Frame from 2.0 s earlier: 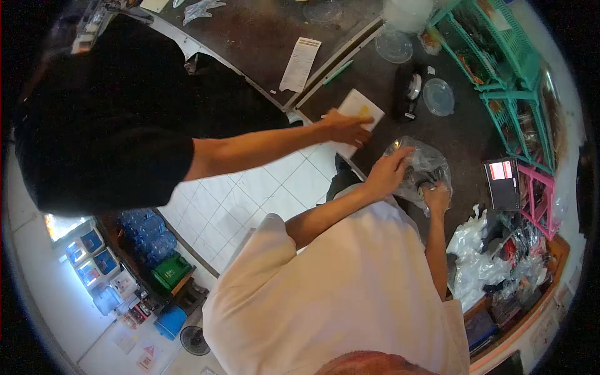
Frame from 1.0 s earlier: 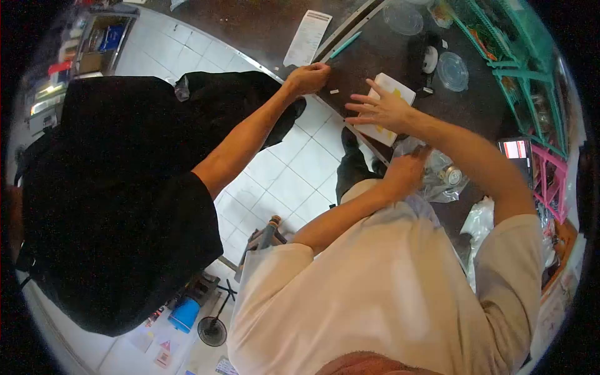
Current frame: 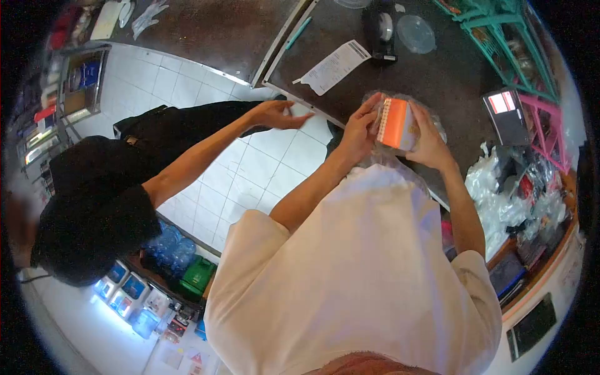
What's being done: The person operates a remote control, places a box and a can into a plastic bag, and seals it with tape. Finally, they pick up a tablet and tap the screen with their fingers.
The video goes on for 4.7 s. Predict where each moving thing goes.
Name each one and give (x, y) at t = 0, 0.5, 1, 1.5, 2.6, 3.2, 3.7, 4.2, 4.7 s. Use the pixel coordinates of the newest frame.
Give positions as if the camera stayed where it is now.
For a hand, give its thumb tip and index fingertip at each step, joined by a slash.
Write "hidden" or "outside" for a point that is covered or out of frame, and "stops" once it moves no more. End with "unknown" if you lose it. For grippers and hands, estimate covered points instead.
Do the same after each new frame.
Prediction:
white and orange food box: (397, 124) (403, 119) (404, 130) (414, 129) (441, 147) (457, 154) (397, 125) (414, 132) (504, 220)
clear plastic bag: (412, 117) (408, 118) (417, 118) (418, 130) (450, 154) (459, 163) (424, 142) (434, 134) (506, 208)
small round can: (439, 139) (439, 139) (439, 139) (439, 139) (436, 146) (436, 157) (429, 146) hidden hidden
left hand: (377, 113)/(379, 95) (377, 126)/(370, 125) (392, 105)/(388, 105) (418, 135)/(413, 137) (448, 121)/(441, 127) (420, 137)/(420, 137) (409, 155)/(419, 135) (424, 147)/(425, 139) (538, 205)/(527, 178)
right hand: (408, 151)/(411, 101) (408, 142)/(412, 99) (410, 151)/(402, 110) (412, 172)/(409, 161) (482, 177)/(482, 181) (476, 209)/(483, 193) (419, 147)/(426, 133) (451, 179)/(459, 161) (497, 185)/(521, 176)

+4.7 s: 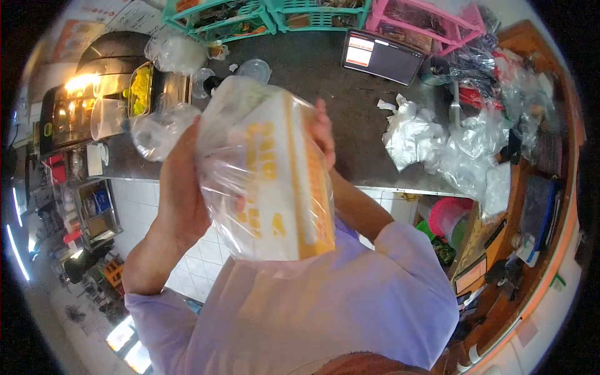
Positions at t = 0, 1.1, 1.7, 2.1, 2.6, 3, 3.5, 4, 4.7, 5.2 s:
white and orange food box: (272, 178) (166, 169) (167, 167) (165, 166) (167, 164) (163, 162) (158, 165) (153, 166) (145, 165) (147, 166)
clear plastic bag: (255, 169) (171, 174) (166, 163) (164, 163) (165, 162) (164, 158) (157, 161) (156, 162) (147, 160) (148, 159)
small round can: hidden (188, 188) (170, 149) (167, 152) (170, 150) (173, 147) (166, 146) (168, 147) hidden hidden
left hand: (219, 147)/(221, 136) (147, 172)/(153, 177) (152, 163)/(152, 163) (155, 166)/(149, 168) (155, 171)/(150, 165) (154, 167)/(155, 167) (151, 164)/(150, 161) (158, 159)/(153, 155) (147, 163)/(147, 161) (145, 160)/(148, 157)
right hand: (275, 150)/(292, 117) (334, 74)/(341, 72) (437, 77)/(440, 77) (394, 95)/(396, 93) (448, 80)/(449, 80) (384, 31)/(389, 31) (271, 36)/(277, 35) (177, 75)/(185, 70) (146, 160)/(146, 157) (147, 158)/(148, 157)

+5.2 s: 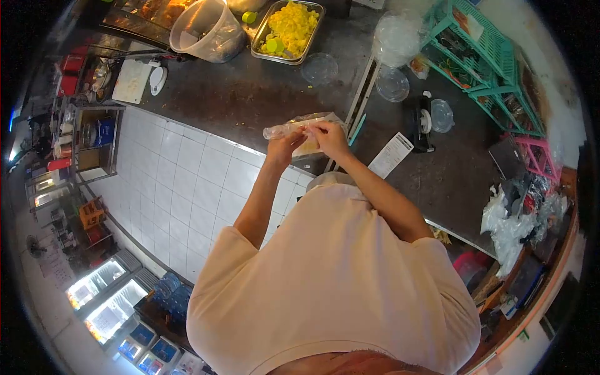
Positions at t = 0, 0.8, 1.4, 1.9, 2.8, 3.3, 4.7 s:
white and orange food box: (307, 142) (309, 144) (310, 143) (315, 136) (372, 140) (365, 141) (362, 140)
clear plastic bag: (305, 132) (307, 133) (307, 132) (312, 132) (369, 135) (357, 138) (353, 137)
printed paper receipt: (391, 156) (391, 156) (391, 156) (391, 156) (403, 151) (401, 154) (395, 154)
left hand: (298, 131)/(300, 127) (302, 130)/(300, 127) (302, 129)/(300, 130) (305, 130)/(303, 128) (378, 139)/(369, 134) (401, 164)/(410, 148) (391, 178)/(404, 158)
right hand: (310, 131)/(309, 131) (309, 136)/(310, 139) (306, 133)/(307, 135) (334, 154)/(336, 155) (407, 165)/(405, 161) (430, 138)/(429, 140) (403, 120)/(403, 117)

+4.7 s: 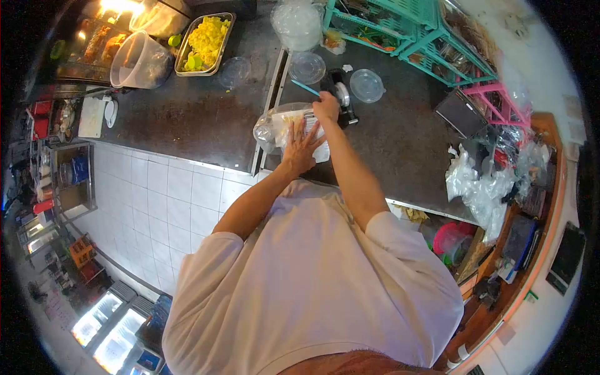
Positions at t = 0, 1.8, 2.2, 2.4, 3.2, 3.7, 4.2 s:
white and orange food box: (286, 129) (292, 129) (323, 156) (407, 211) (485, 268) stops
clear plastic bag: (277, 128) (285, 128) (320, 155) (407, 212) (486, 269) stops
printed paper receipt: (315, 134) (323, 133) (359, 167) (435, 227) (487, 284) (482, 271) (482, 271)
left hand: (314, 159)/(324, 136) (292, 146)/(282, 130) (352, 148)/(344, 138) (445, 219)/(443, 210) (497, 277)/(496, 273) (471, 282)/(463, 279) (472, 287)/(464, 287)
right hand: (318, 98)/(320, 95) (366, 191)/(367, 194) (371, 299)/(369, 299) (373, 311)/(371, 310) (423, 324)/(421, 322) (467, 300)/(462, 302) (459, 307)/(453, 302)

